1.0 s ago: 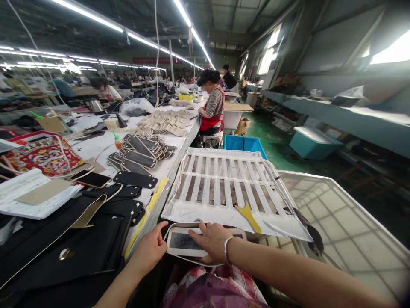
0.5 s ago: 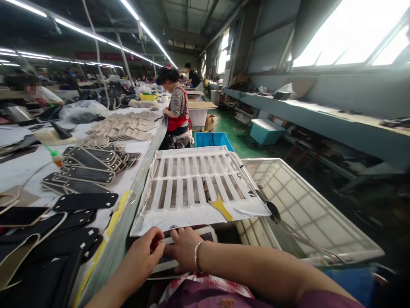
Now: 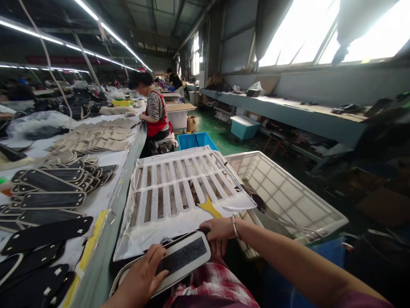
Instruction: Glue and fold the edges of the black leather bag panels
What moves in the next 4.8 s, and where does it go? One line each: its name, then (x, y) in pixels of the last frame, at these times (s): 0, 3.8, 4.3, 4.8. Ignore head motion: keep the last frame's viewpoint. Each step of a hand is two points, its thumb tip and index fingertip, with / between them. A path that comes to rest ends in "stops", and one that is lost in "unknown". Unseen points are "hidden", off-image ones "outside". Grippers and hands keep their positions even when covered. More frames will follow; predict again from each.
right hand: (205, 238)/(198, 232) (206, 250)/(207, 249) (204, 239)/(207, 247) (206, 240)/(208, 248)

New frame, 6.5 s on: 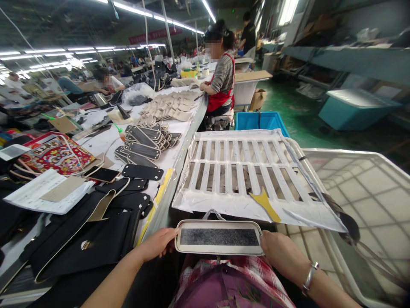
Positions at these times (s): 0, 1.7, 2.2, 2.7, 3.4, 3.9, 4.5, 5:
black leather bag with grey, cream-edged panel: (219, 238) (213, 241) (213, 241) (215, 240) (220, 240) (224, 243) (222, 248) (221, 244)
right hand: (264, 239)/(264, 248) (257, 232)/(263, 253) (257, 233)/(264, 245) (255, 235)/(261, 240) (257, 237)/(250, 230) (255, 231)/(250, 220) (251, 227)/(258, 234) (248, 230)/(245, 227)

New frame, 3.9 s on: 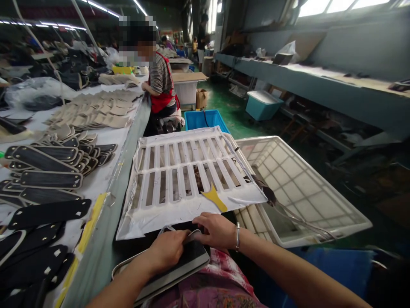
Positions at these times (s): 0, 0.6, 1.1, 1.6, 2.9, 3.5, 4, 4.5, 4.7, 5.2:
black leather bag with grey, cream-edged panel: (168, 267) (167, 272) (166, 268) (165, 268) (166, 266) (164, 267) (162, 267) (160, 265) (158, 267) (157, 269)
left hand: (180, 245)/(191, 236) (181, 249)/(190, 232) (171, 253)/(184, 238) (167, 253)/(180, 239) (168, 253)/(180, 237) (158, 257)/(174, 238) (141, 264)/(160, 243) (118, 275)/(135, 255) (116, 279)/(127, 256) (167, 289)/(174, 272)
right hand: (196, 238)/(193, 226) (193, 236)/(202, 238) (193, 238)/(191, 235) (181, 251)/(176, 244) (188, 240)/(187, 236) (180, 243)/(180, 243) (159, 251)/(157, 251) (126, 265)/(134, 261) (118, 272)/(126, 260) (197, 264)/(192, 247)

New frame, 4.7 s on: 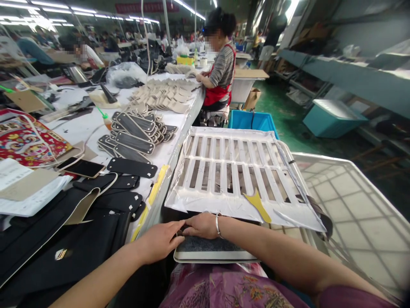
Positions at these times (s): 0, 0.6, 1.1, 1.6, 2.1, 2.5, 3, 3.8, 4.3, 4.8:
black leather bag with grey, cream-edged panel: (215, 246) (216, 247) (215, 249) (217, 249) (217, 250) (213, 246) (214, 244) (213, 245) (210, 243) (227, 244)
left hand: (183, 238)/(187, 223) (225, 268)/(232, 257) (238, 262)/(238, 266) (241, 258)/(240, 260) (238, 256)/(237, 253) (235, 257)/(233, 253) (217, 255)/(216, 255) (188, 254)/(190, 255) (172, 252)/(168, 234) (208, 263)/(205, 226)
right hand: (184, 233)/(184, 227) (258, 261)/(253, 243) (261, 266)/(257, 261) (260, 262)/(258, 265) (258, 262)/(265, 245) (244, 271)/(239, 250) (229, 264)/(224, 243) (194, 269)/(195, 236) (170, 280)/(173, 239) (244, 260)/(242, 227)

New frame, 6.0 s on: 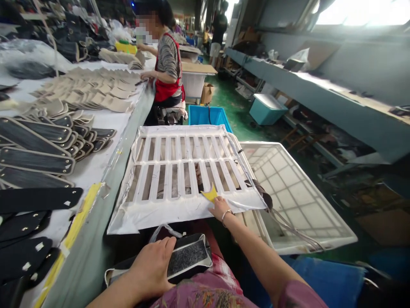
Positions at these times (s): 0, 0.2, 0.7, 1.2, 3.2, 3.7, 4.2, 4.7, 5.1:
black leather bag with grey, cream-edged panel: (165, 262) (165, 263) (166, 257) (198, 233) hidden hidden hidden (165, 253) (169, 255)
yellow Y-shaped plastic scraper: (213, 198) (212, 197) (211, 196) (215, 204) (206, 221) (206, 230) (204, 221) (205, 220) (213, 219)
left hand: (178, 279)/(177, 243) (178, 279)/(186, 239) (196, 245)/(204, 237) (205, 222)/(209, 244) unknown
right hand: (209, 206)/(212, 200) (208, 206)/(213, 198) (214, 202)/(214, 196) (213, 209)/(218, 198) (188, 222)/(199, 224) (191, 230)/(202, 234) (190, 215)/(200, 220) (187, 221)/(197, 222) (199, 211)/(209, 217)

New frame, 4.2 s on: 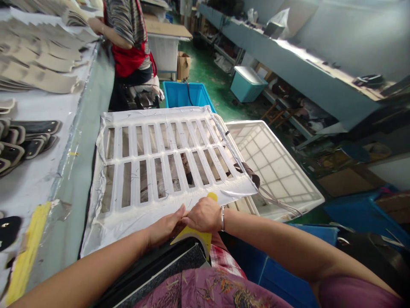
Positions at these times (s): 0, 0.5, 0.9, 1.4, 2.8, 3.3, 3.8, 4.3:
black leather bag with grey, cream-edged panel: hidden (158, 279) (164, 279) (159, 289) (165, 288) (169, 276) (172, 283) (165, 280)
yellow Y-shaped plastic scraper: (200, 224) (201, 223) (210, 219) (218, 230) (208, 224) (209, 226) (212, 227) (207, 228)
right hand: (183, 220)/(194, 221) (180, 229)/(192, 224) (192, 214)/(204, 216) (212, 211)/(216, 231) (192, 219)/(203, 220) (194, 217)/(205, 220) (196, 218)/(207, 221) (190, 222)/(203, 223)

